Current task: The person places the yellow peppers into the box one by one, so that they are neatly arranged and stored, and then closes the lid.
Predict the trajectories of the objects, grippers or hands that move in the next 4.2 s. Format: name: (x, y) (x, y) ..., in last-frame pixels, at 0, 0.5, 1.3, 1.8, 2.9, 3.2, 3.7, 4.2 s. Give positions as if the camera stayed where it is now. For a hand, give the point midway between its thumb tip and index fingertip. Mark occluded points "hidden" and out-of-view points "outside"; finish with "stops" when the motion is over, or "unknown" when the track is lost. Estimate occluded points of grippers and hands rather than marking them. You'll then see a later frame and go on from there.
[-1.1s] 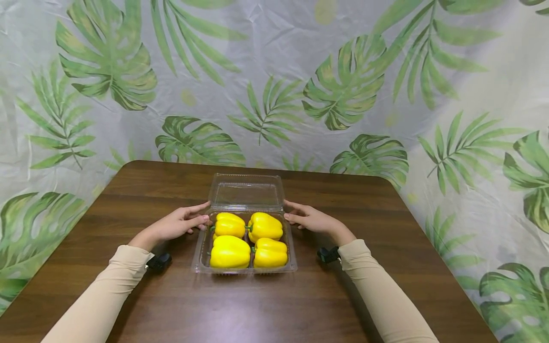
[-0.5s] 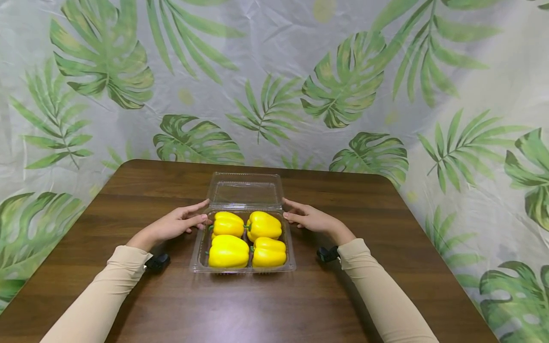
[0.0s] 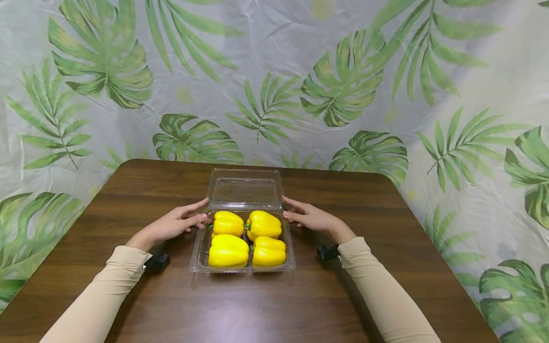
left hand: (212, 207) (211, 205) (211, 198) (211, 192) (208, 180) (206, 180) (200, 195) (199, 222)
right hand: (287, 205) (288, 203) (289, 195) (292, 188) (295, 177) (296, 180) (302, 197) (301, 218)

